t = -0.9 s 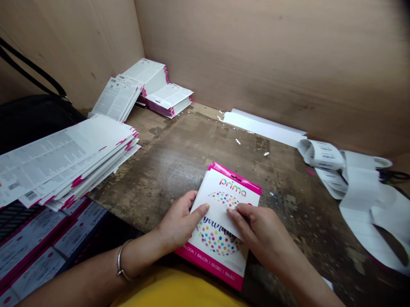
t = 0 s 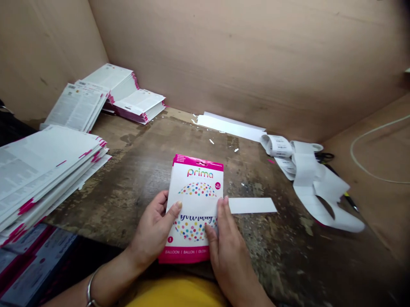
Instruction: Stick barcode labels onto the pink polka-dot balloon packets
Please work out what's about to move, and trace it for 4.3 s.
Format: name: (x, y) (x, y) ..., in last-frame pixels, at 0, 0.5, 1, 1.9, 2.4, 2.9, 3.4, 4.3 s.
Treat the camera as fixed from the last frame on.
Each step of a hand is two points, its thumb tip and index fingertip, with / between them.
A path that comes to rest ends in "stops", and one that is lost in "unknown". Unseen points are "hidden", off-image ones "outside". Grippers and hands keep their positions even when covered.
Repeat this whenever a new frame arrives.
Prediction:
stack of pink polka-dot balloon packets: (194, 209) (199, 210) (207, 210) (208, 209) (206, 207) (208, 205) (208, 204) (207, 207)
white paper band: (205, 206) (201, 207) (210, 202) (207, 200) (202, 197) (198, 196) (196, 193) (200, 197)
left hand: (185, 200)/(181, 195) (183, 202)/(181, 194) (193, 203)/(203, 208) (192, 194)/(193, 198) (193, 196)/(193, 199) stops
right hand: (210, 225)/(220, 198) (215, 215)/(207, 200) (224, 211)/(217, 196) (217, 206)/(212, 197) (214, 228)/(212, 205) (192, 225)/(194, 198) (193, 233)/(195, 199) (215, 223)/(208, 207)

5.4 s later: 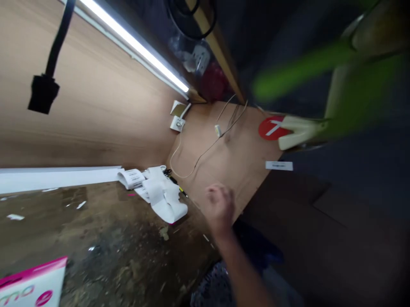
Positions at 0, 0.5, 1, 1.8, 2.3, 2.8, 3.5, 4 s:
stack of pink polka-dot balloon packets: (35, 290) (35, 290) (35, 290) (35, 290) (35, 290) (35, 290) (35, 290) outside
barcode label: (279, 165) (278, 166) outside outside outside outside outside outside
right hand: (207, 194)/(205, 195) (282, 158)/(285, 162) outside outside outside outside outside outside

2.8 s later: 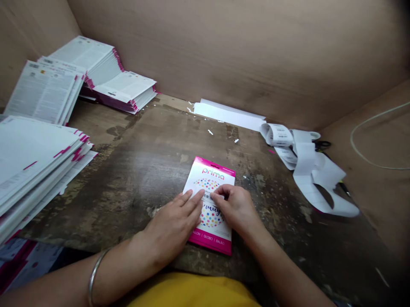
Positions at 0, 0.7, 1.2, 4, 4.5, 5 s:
stack of pink polka-dot balloon packets: (209, 205) (209, 205) (220, 202) hidden hidden hidden
long backing strip of barcode labels: (309, 177) (309, 177) (309, 177) (309, 177) (309, 177) (336, 181)
barcode label: (209, 197) (209, 197) (219, 209) hidden hidden hidden
left hand: (196, 219)/(203, 206) (194, 219)/(203, 205) (206, 200)/(206, 188) unknown
right hand: (214, 194)/(215, 200) (221, 209)/(214, 197) (238, 214)/(239, 190) unknown

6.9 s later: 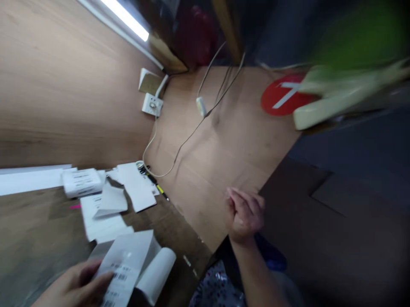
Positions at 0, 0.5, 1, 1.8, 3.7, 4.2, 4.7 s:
long backing strip of barcode labels: hidden hidden hidden (133, 264) hidden (128, 273) (128, 268)
barcode label: hidden (281, 147) (288, 158) stops
barcode label: hidden hidden hidden hidden hidden (106, 286) (101, 298)
right hand: (229, 195)/(226, 190) (288, 158)/(280, 153) (247, 231)/(242, 211) (117, 306)/(111, 284) (244, 231)/(241, 212) (143, 268)/(153, 251) (110, 306)/(105, 294)

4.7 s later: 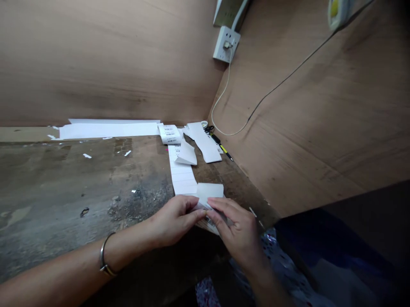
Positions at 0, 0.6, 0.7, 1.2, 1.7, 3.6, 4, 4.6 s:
long backing strip of barcode labels: (209, 198) (207, 204) (207, 200) hidden hidden hidden (212, 207) (212, 199)
barcode label: (208, 205) (205, 212) (205, 209) outside outside stops
barcode label: hidden hidden hidden hidden hidden (400, 172) (378, 176) (378, 176)
barcode label: hidden hidden hidden hidden hidden hidden (207, 219) (212, 206)
right hand: (212, 212)/(207, 204) (211, 212)/(207, 210) (213, 209)/(208, 210) outside outside (395, 183)/(384, 177) (342, 217)/(353, 197) (215, 215)/(217, 201)

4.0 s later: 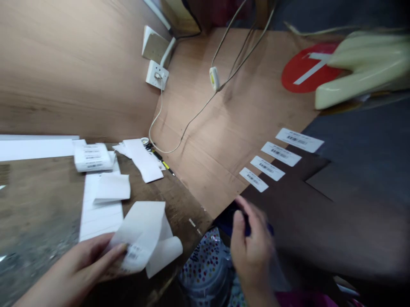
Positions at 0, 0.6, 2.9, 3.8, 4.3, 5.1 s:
long backing strip of barcode labels: (139, 235) (139, 226) (148, 228) (127, 221) (131, 219) (127, 219)
barcode label: (131, 252) (139, 234) (245, 189) stops
barcode label: hidden hidden (137, 252) (114, 253) (121, 255) (114, 256)
left hand: (142, 241)/(143, 245) (133, 242)/(133, 247) (138, 244)/(139, 247) (114, 255)/(122, 259) (119, 252)/(120, 262) (117, 255)/(117, 268)
right hand: (230, 210)/(234, 195) (141, 244)/(143, 227) (209, 230)/(210, 214) (124, 246)/(117, 242) (133, 246)/(124, 243) (125, 250)/(117, 250)

